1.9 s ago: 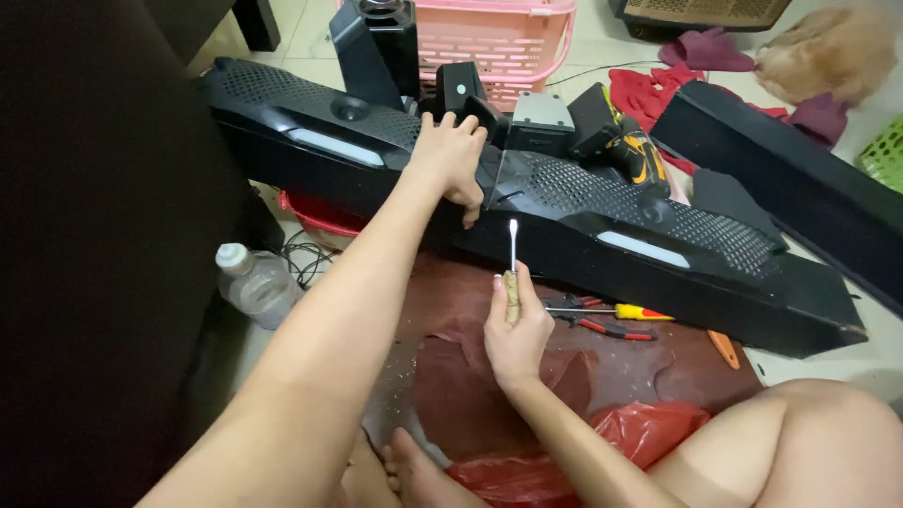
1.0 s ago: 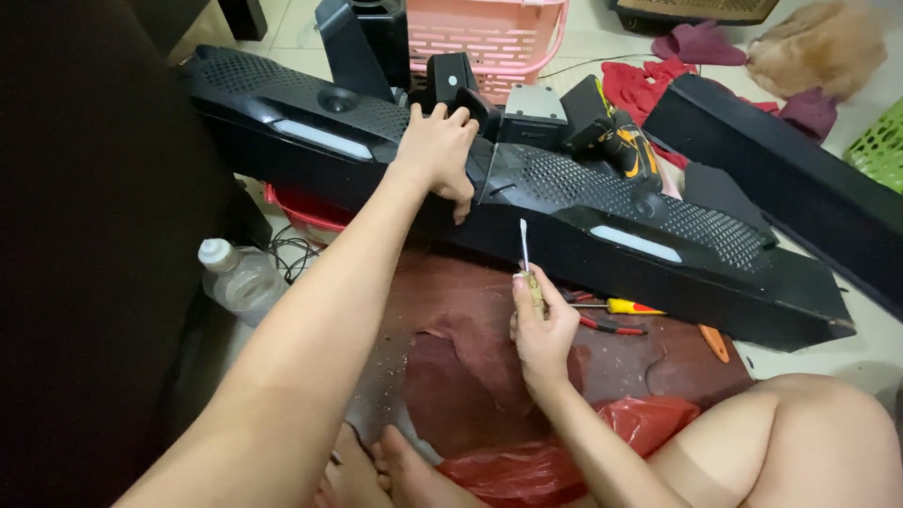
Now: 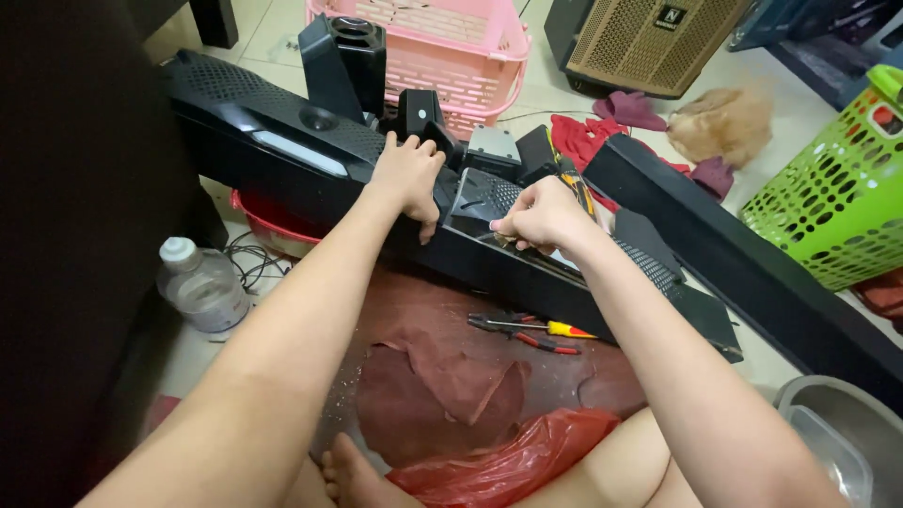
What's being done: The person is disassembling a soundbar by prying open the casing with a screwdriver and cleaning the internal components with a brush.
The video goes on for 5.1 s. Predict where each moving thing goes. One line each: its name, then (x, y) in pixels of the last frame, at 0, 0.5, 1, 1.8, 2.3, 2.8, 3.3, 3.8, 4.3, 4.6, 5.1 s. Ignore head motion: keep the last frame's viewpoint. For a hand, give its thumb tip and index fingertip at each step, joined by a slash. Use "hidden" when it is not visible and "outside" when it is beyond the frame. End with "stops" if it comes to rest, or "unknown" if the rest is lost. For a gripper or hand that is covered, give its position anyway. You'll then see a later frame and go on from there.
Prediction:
flathead screwdriver with beige wrapped handle: (502, 234) (581, 339) (604, 339) (665, 352) (685, 334) (691, 335) (666, 346) (664, 356) (671, 357) (659, 352) (634, 348)
black soundbar grille panel with LED strips: (543, 226) (543, 226) (595, 251) (622, 253) (614, 251) (619, 248) (606, 252) (631, 232) (678, 145) (657, 158) (591, 223)
left hand: (424, 226)/(436, 169) (451, 257)/(452, 159) (532, 273)/(555, 226) (541, 280)/(555, 236) (530, 274)/(550, 235) (535, 287)/(558, 227) (538, 293)/(550, 227) (549, 272)/(547, 215) (583, 207)/(551, 168) (580, 164)/(557, 171) (478, 184)/(509, 200)
right hand: (506, 226)/(511, 228) (570, 348)/(576, 339) (592, 335)/(599, 332) (660, 349)/(658, 354) (685, 322)/(693, 342) (687, 320)/(699, 333) (660, 345)/(661, 352) (653, 357)/(655, 357) (663, 353)/(665, 354) (657, 350)/(649, 351) (636, 353)/(629, 347)

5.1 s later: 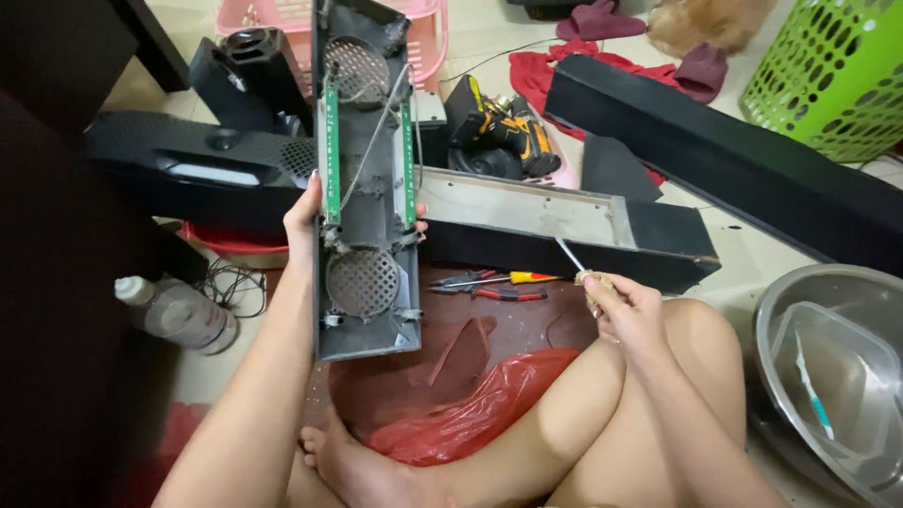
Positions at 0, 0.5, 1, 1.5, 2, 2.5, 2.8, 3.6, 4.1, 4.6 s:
flathead screwdriver with beige wrapped handle: (587, 275) (579, 280) (576, 282) (573, 285) (516, 307) (493, 289) (476, 261) (447, 276) (527, 312) (538, 301)
black soundbar grille panel with LED strips: (368, 176) (373, 206) (376, 210) (374, 207) (374, 209) (410, 186) (411, 190) (405, 209) (404, 196) (424, 192)
left hand: (325, 159)/(388, 163) (311, 198)/(395, 189) (322, 198)/(403, 193) (318, 194)/(400, 192) (324, 198)/(395, 193) (376, 164)/(429, 177) (379, 170)/(431, 189) (373, 185)/(425, 208) (374, 172)/(424, 193) (399, 163)/(440, 184)
right hand: (586, 280)/(584, 275) (580, 283)/(577, 277) (577, 285)/(573, 278) (573, 290)/(571, 281) (508, 323)/(511, 299) (486, 304)/(479, 283) (470, 275)/(466, 256) (448, 290)/(439, 272) (516, 323)/(519, 306) (526, 308)/(534, 294)

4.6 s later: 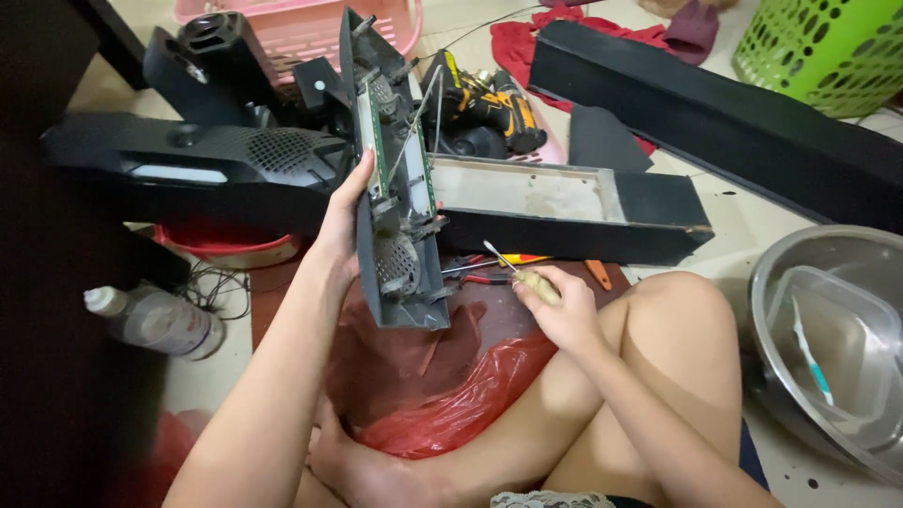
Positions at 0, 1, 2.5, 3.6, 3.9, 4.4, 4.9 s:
flathead screwdriver with beige wrapped handle: (525, 278) (541, 288) stops
black soundbar grille panel with LED strips: (395, 172) (601, 103) (591, 82) (603, 52) (584, 57) (593, 57) (597, 63)
left hand: (364, 141)/(414, 162) (614, 61)/(619, 83) (645, 60)/(576, 114) (549, 148)/(534, 152) (536, 154)/(523, 159) (544, 158)/(533, 160) (566, 168)/(555, 170)
right hand: (513, 286)/(520, 271) (722, 233)/(660, 244) (659, 172)/(684, 90) (618, 135)/(667, 44) (616, 131)/(655, 51) (633, 132)/(672, 41) (635, 146)/(679, 52)

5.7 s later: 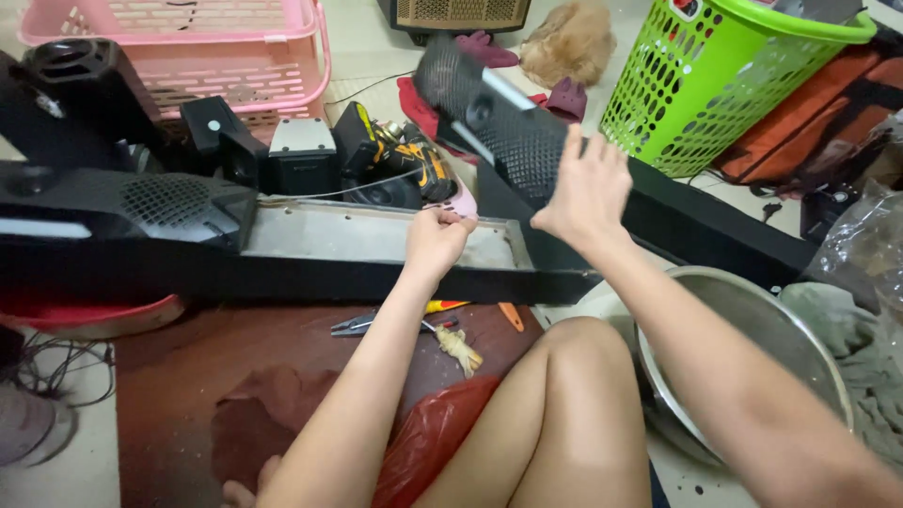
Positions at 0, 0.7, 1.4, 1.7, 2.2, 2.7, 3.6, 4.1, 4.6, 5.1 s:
black soundbar grille panel with LED strips: (501, 124) (317, 221) (303, 271) (305, 264) (309, 265) (314, 265) (313, 270) (326, 275) (340, 282) (381, 282)
brown cloth: (282, 416) (282, 416) (282, 416) (282, 416) (282, 416) (282, 416) (282, 416) (282, 416) (280, 423) (147, 479)
left hand: (472, 220)/(459, 224) (431, 240)/(390, 286) (249, 315)/(331, 282) (246, 323)/(328, 284) (259, 319)/(331, 289) (265, 316)/(326, 290) (266, 313)/(333, 289) (276, 302)/(351, 292) (292, 281)/(357, 276) (338, 264)/(423, 289)
right hand: (541, 222)/(581, 127) (428, 320)/(437, 267) (445, 364)/(490, 310) (449, 348)/(471, 320) (455, 339)/(459, 332) (452, 339)/(453, 333) (453, 345)/(451, 342) (434, 366)/(432, 356) (281, 448)/(276, 399) outside/(95, 481)

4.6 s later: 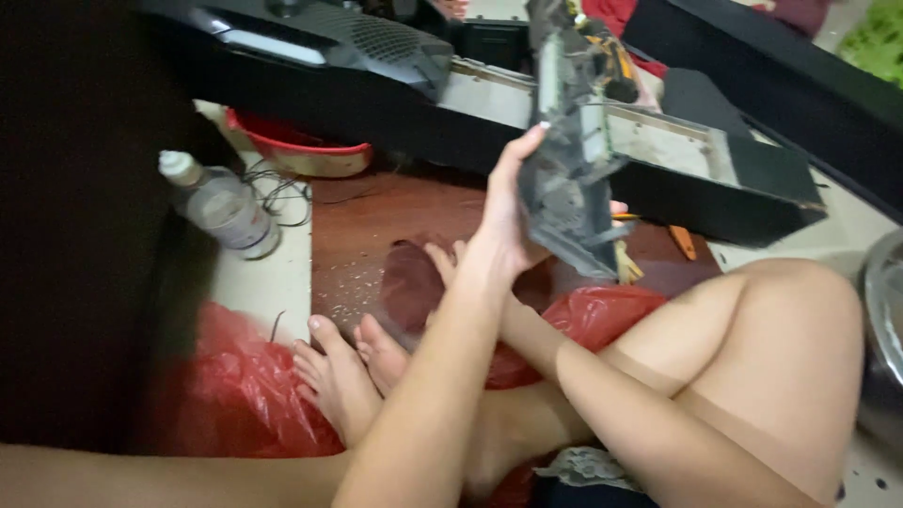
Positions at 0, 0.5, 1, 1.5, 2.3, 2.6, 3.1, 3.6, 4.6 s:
black soundbar grille panel with LED strips: (569, 134) (607, 143) (613, 155) (612, 156) (589, 153) (586, 137) (553, 124) (502, 93) (650, 129)
brown cloth: (423, 289) (329, 287) (295, 357) (353, 368) (395, 214) (250, 330) (309, 322) (378, 314) (378, 314)
left hand: (533, 118)/(579, 136) (586, 106)/(640, 166) (599, 120)/(635, 185) (596, 125)/(632, 182) (572, 110)/(596, 175) (569, 91)/(604, 157) (520, 104)/(556, 125) (493, 79)/(523, 106) (671, 199)/(636, 193)
right hand: (439, 299)/(441, 258) (323, 288)/(318, 266) (347, 306)/(342, 265) (392, 306)/(390, 287) (398, 200)/(398, 160) (434, 233)/(440, 200) (545, 243)/(567, 231) (583, 233)/(568, 226) (790, 239)/(794, 177)

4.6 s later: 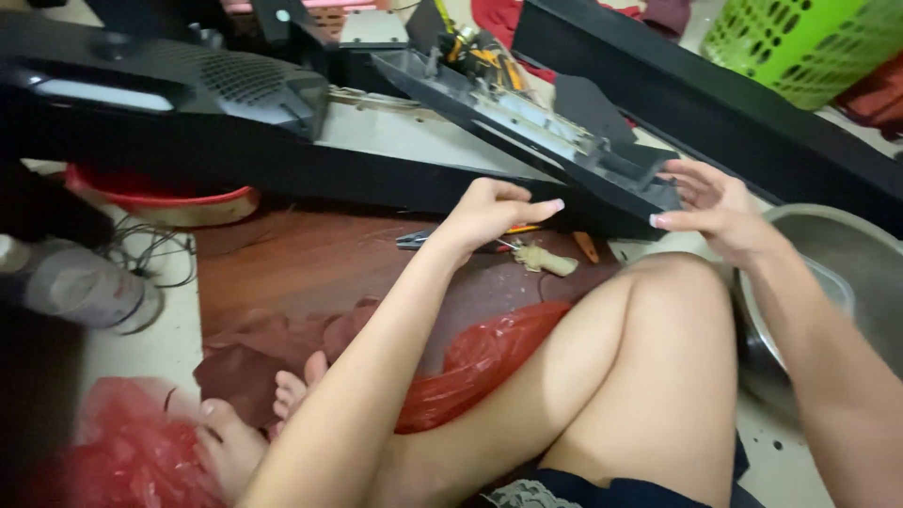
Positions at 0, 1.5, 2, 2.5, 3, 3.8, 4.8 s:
flathead screwdriver with beige wrapped handle: (533, 257) (533, 257) (533, 257) (502, 254) (492, 250) (518, 268) (518, 268)
black soundbar grille panel with LED strips: (529, 138) (471, 141) stops
left hand: (551, 209)/(527, 202) (334, 228)/(354, 243) (324, 228)/(350, 256) (339, 267)/(330, 265) (282, 213)/(313, 248) (215, 233)/(254, 248) (269, 221)/(283, 237)
right hand: (670, 227)/(666, 169) (623, 205)/(638, 105) (512, 236)/(510, 232) (492, 243)/(488, 252) (488, 252)/(494, 263) (302, 220)/(252, 83) (452, 330)/(465, 311)

